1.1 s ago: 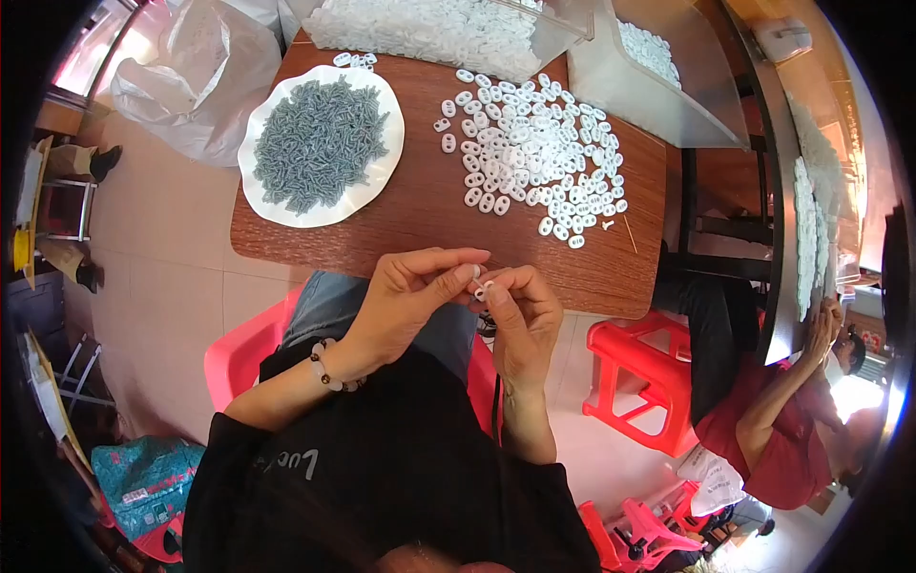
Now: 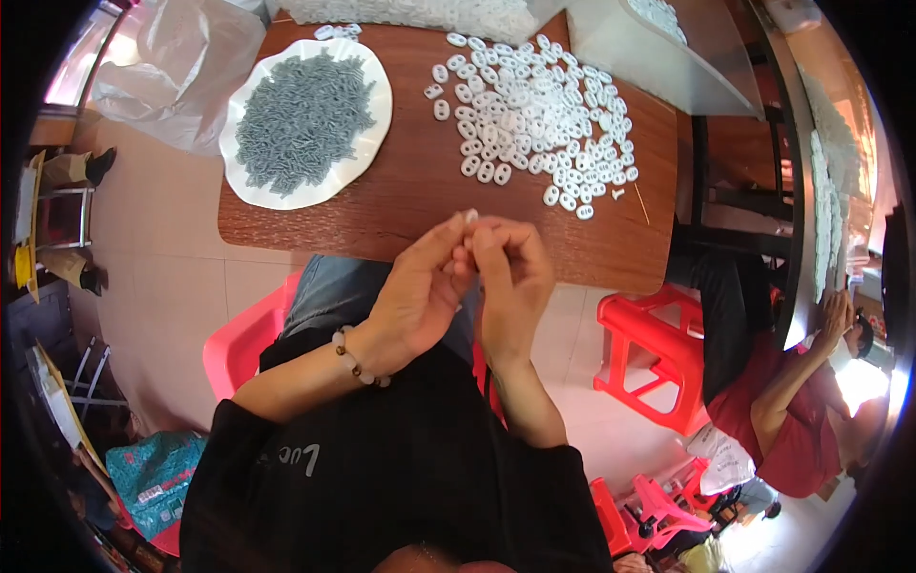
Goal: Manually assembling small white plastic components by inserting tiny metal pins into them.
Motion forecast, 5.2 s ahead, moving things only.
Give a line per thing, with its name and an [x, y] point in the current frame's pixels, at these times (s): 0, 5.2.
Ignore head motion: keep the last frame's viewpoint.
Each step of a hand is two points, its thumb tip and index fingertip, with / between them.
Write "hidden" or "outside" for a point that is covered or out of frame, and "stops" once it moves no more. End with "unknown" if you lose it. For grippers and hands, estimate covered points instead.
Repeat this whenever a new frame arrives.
left hand: [454, 229]/[473, 225] [476, 243]/[483, 223]

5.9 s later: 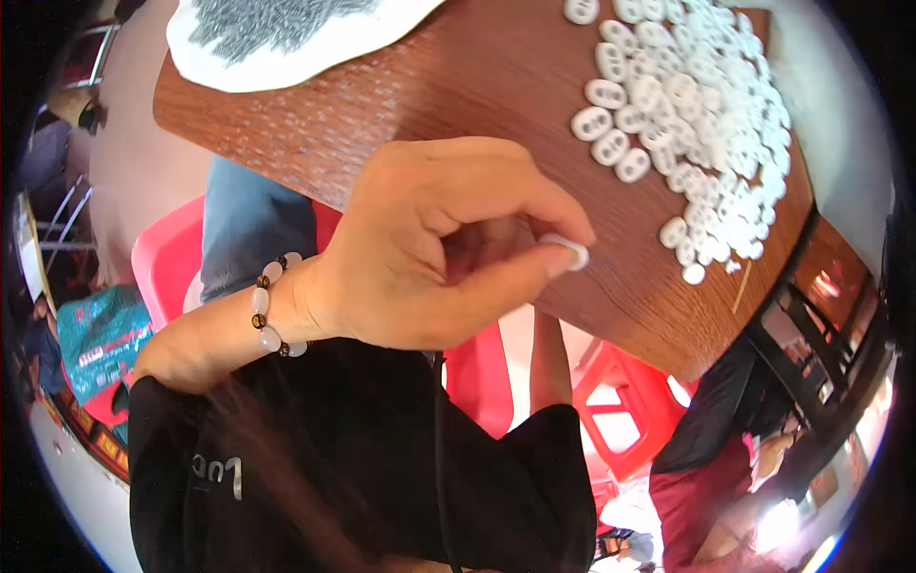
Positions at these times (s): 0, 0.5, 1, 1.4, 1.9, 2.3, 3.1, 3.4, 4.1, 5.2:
white oval two-hole plastic shell: [568, 252] [550, 247] [573, 381] [596, 381] [642, 331] [613, 297] [553, 244] [540, 216] [519, 197] hidden
small white plastic insert: hidden [588, 357] [585, 402] [590, 374] [595, 332] [598, 293] [553, 252] [660, 282] hidden hidden
left hand: [526, 256]/[560, 243] [544, 244]/[571, 235] [579, 389]/[586, 367] [601, 386]/[591, 375] [665, 326]/[624, 323] [633, 280]/[612, 283] [561, 233]/[566, 228] [545, 204]/[550, 198] [529, 173]/[539, 202] [432, 173]/[448, 203]

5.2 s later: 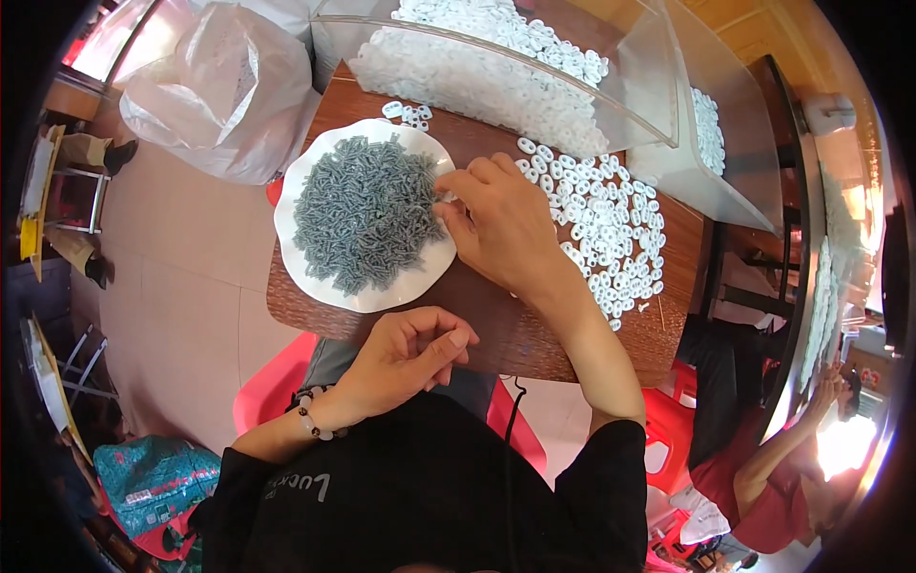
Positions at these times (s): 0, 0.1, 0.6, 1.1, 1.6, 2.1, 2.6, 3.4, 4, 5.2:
white oval two-hole plastic shell: hidden hidden hidden hidden [380, 272] hidden hidden hidden hidden [460, 332]
small white plastic insert: hidden hidden hidden [449, 240] hidden hidden hidden [523, 326] [514, 337] [500, 328]
tiny gray metal spring pin: hidden hidden [432, 214] [409, 246] [404, 240] [413, 214] [433, 281] [491, 326] [506, 338] [493, 329]
left hand: [466, 337]/[472, 344] [458, 330]/[465, 339] [395, 269]/[410, 273] [401, 257]/[414, 263] [407, 263]/[401, 261] [378, 248]/[391, 272] [425, 279]/[436, 295] [481, 323]/[480, 327] [499, 333]/[494, 333] [489, 329]/[486, 331]
right hand: [444, 208]/[445, 195] [440, 206]/[441, 194] [439, 219]/[446, 219] [421, 246]/[422, 252] [412, 242]/[422, 251] [423, 226]/[423, 224] [449, 290]/[452, 285] [523, 335]/[525, 317] [520, 342]/[517, 343] [505, 334]/[504, 338]

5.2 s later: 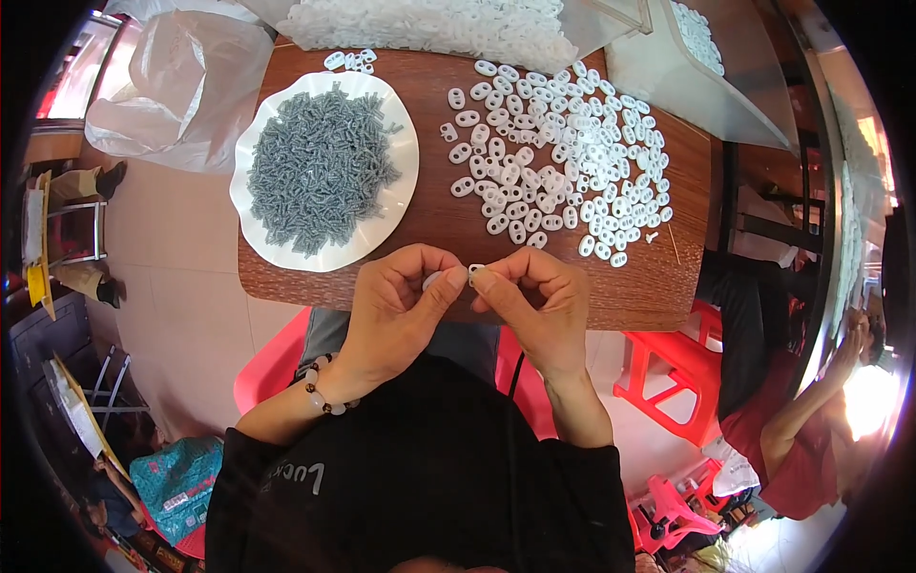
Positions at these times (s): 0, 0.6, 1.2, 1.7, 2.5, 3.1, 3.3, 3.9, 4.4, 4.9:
white oval two-hole plastic shell: [431, 281] [453, 275] [432, 280] [426, 281] [455, 283] [463, 285] [463, 285] [463, 285] [465, 317] [468, 352]
small white plastic insert: [477, 272] [497, 264] [490, 276] [481, 272] [491, 313] [492, 300] [492, 299] [485, 295] [479, 324] [485, 352]
tiny gray metal spring pin: [468, 274] [482, 262] [481, 276] [474, 273] [477, 308] [479, 298] [479, 297] [474, 295] hidden hidden
left hand: [462, 274]/[462, 277] [446, 261]/[472, 256] [468, 282]/[475, 270] [455, 275]/[468, 273] [434, 285]/[458, 269] [443, 288]/[464, 270] [444, 288]/[463, 270] [444, 292]/[461, 270] [454, 326]/[466, 304] [456, 357]/[468, 334]
right hand: [483, 278]/[484, 284] [506, 266]/[503, 272] [496, 280]/[495, 283] [490, 276]/[487, 279] [498, 316]/[498, 317] [498, 302]/[501, 311] [498, 301]/[499, 309] [490, 299]/[491, 305] [474, 343]/[487, 320] [469, 382]/[453, 330]

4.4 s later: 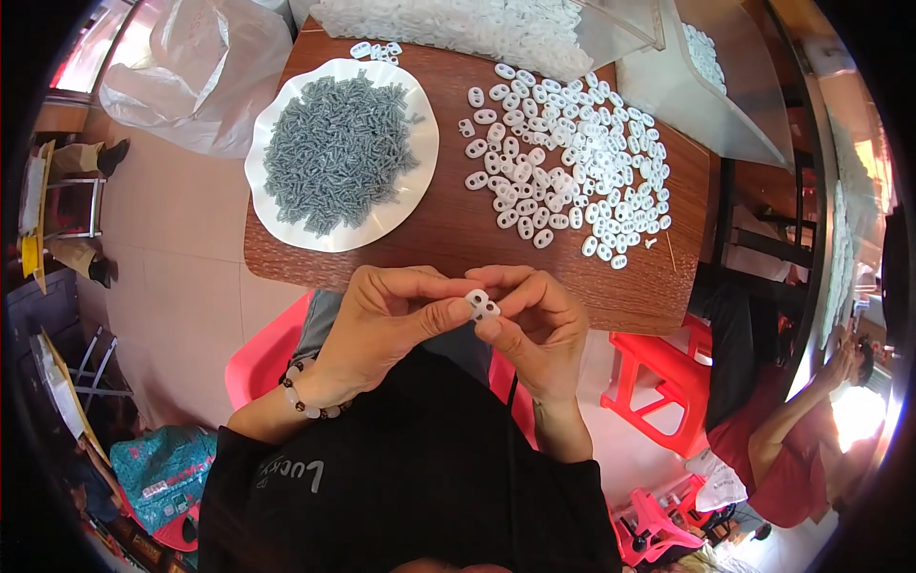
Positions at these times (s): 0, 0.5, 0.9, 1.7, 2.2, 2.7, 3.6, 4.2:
white oval two-hole plastic shell: [477, 302] [478, 336] [483, 346] [486, 349] [486, 348] [486, 355] [496, 309] [536, 269]
small white plastic insert: [490, 309] [495, 337] [500, 341] [496, 344] [492, 346] [492, 352] [499, 309] [539, 269]
left hand: [465, 310]/[478, 290] [466, 340]/[479, 320] [469, 344]/[480, 328] [470, 343]/[482, 336] [474, 352]/[485, 341] [478, 356]/[490, 348] [490, 318]/[501, 317] [517, 265]/[535, 272]
right hand: [485, 328]/[497, 307] [478, 366]/[466, 313] [478, 381]/[466, 324] [473, 380]/[469, 326] [471, 377]/[462, 321] [475, 379]/[466, 329] [488, 322]/[476, 288] [551, 280]/[518, 237]

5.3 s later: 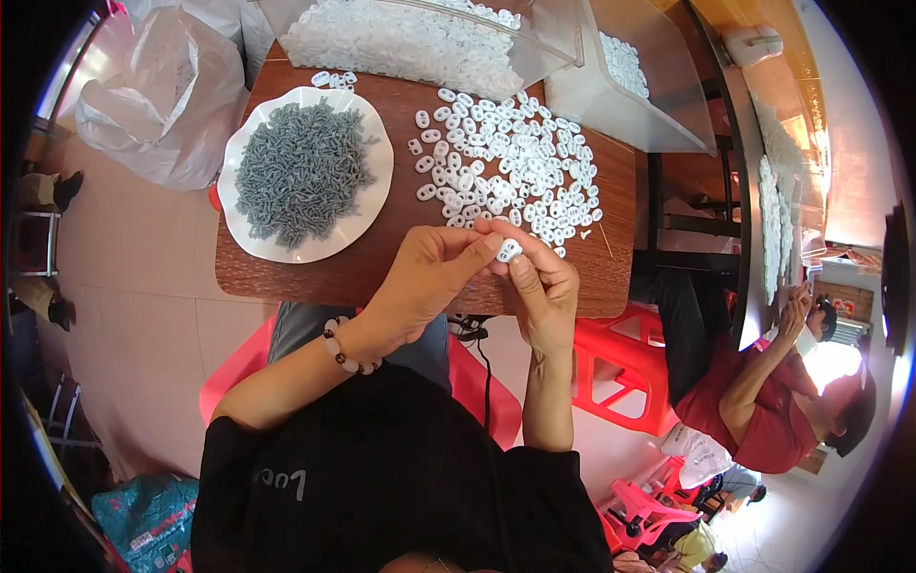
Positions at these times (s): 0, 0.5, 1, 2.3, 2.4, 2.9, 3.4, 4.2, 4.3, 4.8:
white oval two-hole plastic shell: [508, 251] [573, 190] hidden hidden hidden hidden hidden hidden hidden hidden
small white plastic insert: [511, 251] [574, 190] hidden hidden hidden hidden hidden hidden hidden hidden
small white plastic insert: hidden hidden hidden [467, 252] [464, 260] [460, 278] [495, 255] [460, 234] [446, 219] hidden
tiny gray metal spring pin: hidden hidden hidden hidden hidden hidden hidden [305, 156] [306, 154] [348, 184]
left hand: [497, 242]/[508, 259] [479, 239]/[498, 247] [431, 262]/[448, 276] [462, 263]/[459, 257] [459, 270]/[458, 266] [449, 265]/[457, 276] [309, 193]/[310, 174] [299, 153]/[306, 158] [299, 151]/[306, 156] [342, 181]/[344, 178]
right hand: [516, 256]/[498, 225] [583, 186]/[567, 174] [588, 125]/[584, 118] [478, 255]/[481, 254] [473, 265]/[475, 264] [468, 286]/[471, 257] [499, 255]/[498, 250] [469, 233]/[463, 224] [450, 219]/[441, 208] [358, 193]/[349, 201]

